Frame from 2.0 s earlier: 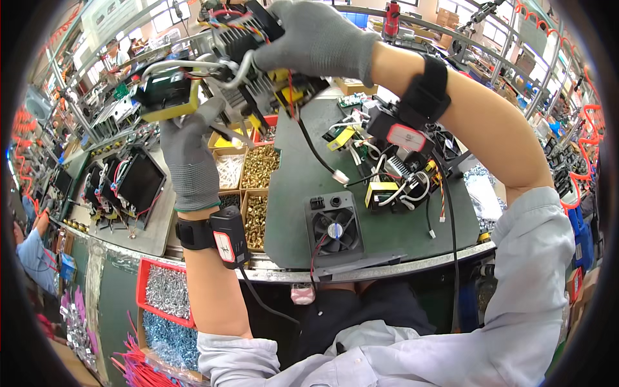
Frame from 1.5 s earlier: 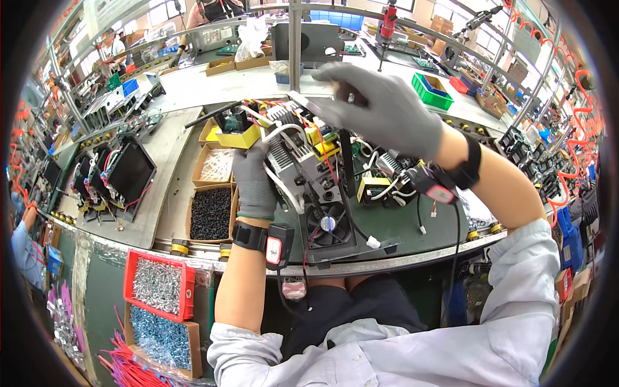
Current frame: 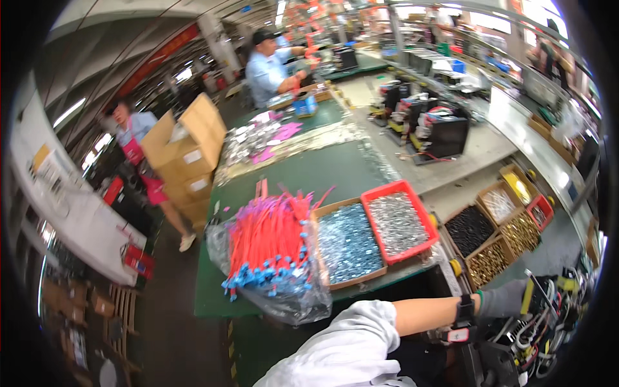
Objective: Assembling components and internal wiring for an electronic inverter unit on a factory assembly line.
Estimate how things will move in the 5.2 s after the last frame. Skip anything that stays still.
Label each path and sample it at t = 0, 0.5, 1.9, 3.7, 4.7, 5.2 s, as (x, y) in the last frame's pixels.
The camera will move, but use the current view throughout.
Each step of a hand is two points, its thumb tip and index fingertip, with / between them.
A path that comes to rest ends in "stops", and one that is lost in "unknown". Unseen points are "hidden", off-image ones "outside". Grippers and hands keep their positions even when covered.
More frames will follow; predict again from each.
circuit board assembly with heatsinks and wires: (537, 324) (566, 282) (551, 297) (523, 270) stops
dark metal chassis with fan: (488, 363) (548, 321) (537, 337) (540, 302) stops
pneumatic screwdriver: hidden hidden hidden outside (488, 360) (484, 368)
left hand: (524, 317)/(530, 299) (562, 279)/(565, 261) (529, 296)/(537, 271) (362, 252)/(365, 236) (412, 205)/(417, 205) (412, 182)/(417, 185)
right hand: (489, 372)/(500, 367) (530, 335)/(536, 337) unknown

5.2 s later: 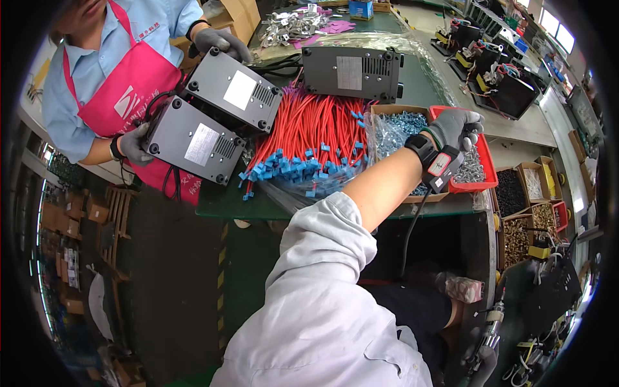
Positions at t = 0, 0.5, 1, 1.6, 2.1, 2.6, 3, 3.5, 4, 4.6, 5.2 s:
pneumatic screwdriver: (488, 339) (506, 306) (450, 235) (429, 194) (427, 159) (414, 147) (409, 140) (414, 133) (410, 137) (375, 143) (370, 126)
gray inverter unit with label and power cord: (350, 74) (350, 74) (350, 74) (350, 74) (351, 70) (354, 68) (354, 67) (353, 72) (351, 66) (354, 62) (356, 51)
small silver screw: hidden hidden (418, 127) (391, 92) (395, 84) (382, 85) (380, 83) (382, 82) (378, 84) (342, 87) (338, 71)
left hand: (472, 115)/(475, 120) (459, 103)/(472, 112) (412, 101)/(427, 124) (381, 106)/(391, 120) (379, 88)/(368, 95) (300, 46)/(303, 50) (306, 53)/(296, 69) (279, 49)/(288, 51) (318, 72)/(300, 86) (324, 55)/(323, 78) (318, 49)/(321, 72)
right hand: (485, 346)/(481, 333) (500, 337)/(507, 276) (452, 283)/(448, 208) (431, 221)/(428, 167) (427, 177)/(424, 143) (408, 159)/(410, 127) (404, 149)/(405, 125) (409, 141)/(405, 123) (410, 147)/(409, 127) (374, 160)/(383, 133) (366, 140)/(377, 121)

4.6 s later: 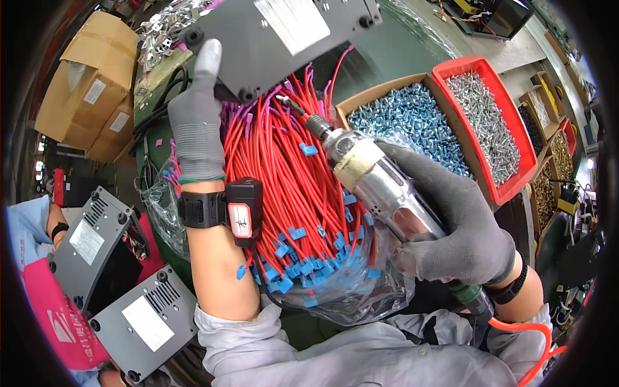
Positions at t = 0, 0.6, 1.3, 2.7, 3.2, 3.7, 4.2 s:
pneumatic screwdriver: (389, 198) (374, 179) (392, 132) (400, 100) (338, 122) (405, 122) (445, 82)
gray inverter unit with label and power cord: (280, 34) (276, 10) (269, 8) (273, 17) (272, 16) (272, 13) (280, 7)
small silver screw: (280, 99) (258, 72) (243, 65) (246, 71) (247, 69) (248, 68) hidden
left hand: (221, 46)/(239, 81) (206, 42)/(231, 73) (212, 49)/(235, 76) (217, 61)/(236, 89) (207, 66)/(227, 84) (220, 58)/(237, 88) (215, 49)/(233, 78)
right hand: (408, 261)/(386, 152) (393, 253)/(371, 139) (450, 197)/(368, 107) (462, 145)/(368, 96) (383, 181)/(324, 101) (455, 172)/(373, 101) (524, 126)/(400, 52)

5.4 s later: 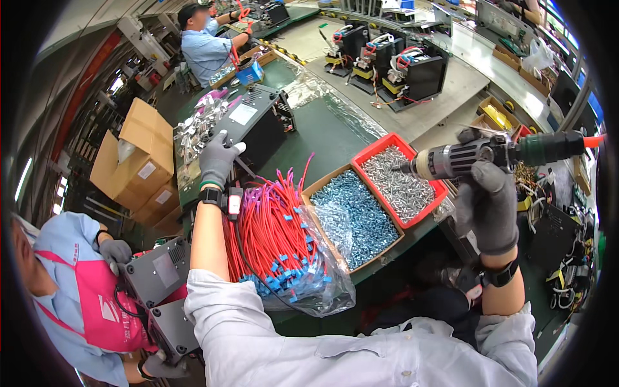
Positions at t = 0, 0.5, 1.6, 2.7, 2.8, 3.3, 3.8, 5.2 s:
pneumatic screwdriver: (484, 158) (525, 178) (254, 68) (250, 74) (253, 73) (348, 67) (372, 90) (356, 57)
gray inverter unit with label and power cord: (253, 126) (255, 127) (292, 136) stops
left hand: (245, 145)/(224, 135) (244, 163)/(240, 169) (257, 155)/(248, 144) (257, 153)/(251, 145) (255, 152)/(252, 145) (260, 147)/(267, 141) (307, 160)/(304, 149) (318, 148)/(301, 132)
right hand: (479, 167)/(464, 171) (524, 190)/(529, 173) (246, 35)/(243, 41) (227, 61)/(232, 56) (237, 56)/(238, 54) (353, 30)/(341, 15) (379, 64)/(375, 28) (350, 48)/(350, 22)

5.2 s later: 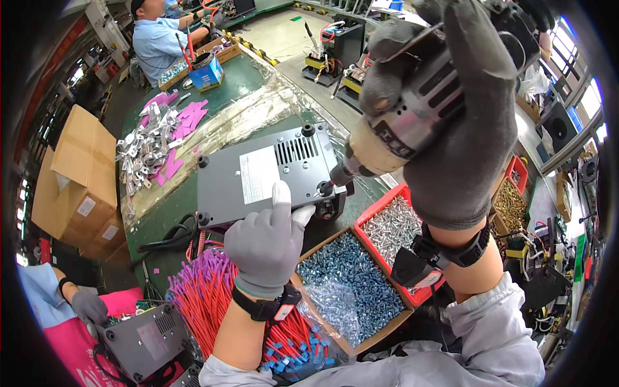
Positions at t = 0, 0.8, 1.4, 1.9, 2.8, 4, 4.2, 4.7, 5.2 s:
pneumatic screwdriver: (426, 104) (452, 101) (434, 113) (492, 153) (511, 122) (208, 82) (206, 82) (162, 125) (133, 138)
gray inverter unit with label and power cord: (266, 179) (266, 179) (266, 179) (266, 179) (268, 170) (266, 183) (263, 183) (254, 186) (250, 187)
left hand: (304, 209)/(280, 187) (304, 212)/(277, 186) (310, 213)/(283, 191) (209, 210)/(202, 201) (218, 207)/(217, 198) (224, 196)/(216, 205) (224, 197)/(216, 205) (226, 195)/(218, 206) (228, 192)/(218, 201)
right hand: (412, 79)/(435, 35) (497, 42)/(456, 15) (495, 15)/outside (513, 107)/(494, 94) (551, 64)/(525, 53) (200, 21)/(195, 24) (199, 38)/(195, 37) (159, 105)/(159, 93) (110, 116)/(108, 111)

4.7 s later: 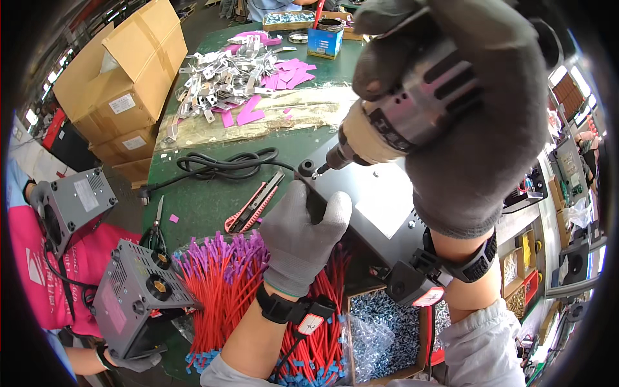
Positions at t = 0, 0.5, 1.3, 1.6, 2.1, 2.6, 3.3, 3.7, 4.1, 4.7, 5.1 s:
pneumatic screwdriver: (421, 102) (339, 68) (326, 56) (340, 52) hidden hidden hidden hidden hidden (571, 253) (564, 235)
gray inverter unit with label and power cord: (372, 201) (369, 200) (358, 208) (361, 209) (375, 208) stops
left hand: (342, 196)/(318, 200) (346, 195)/(319, 193) (341, 193)/(313, 198) (340, 189)/(315, 191) (292, 233)/(304, 209) (438, 376)/(460, 365) unknown
right hand: (460, 84)/(446, 60) (321, 3)/outside (258, 49)/(272, 19) (283, 21)/(303, 7) unknown

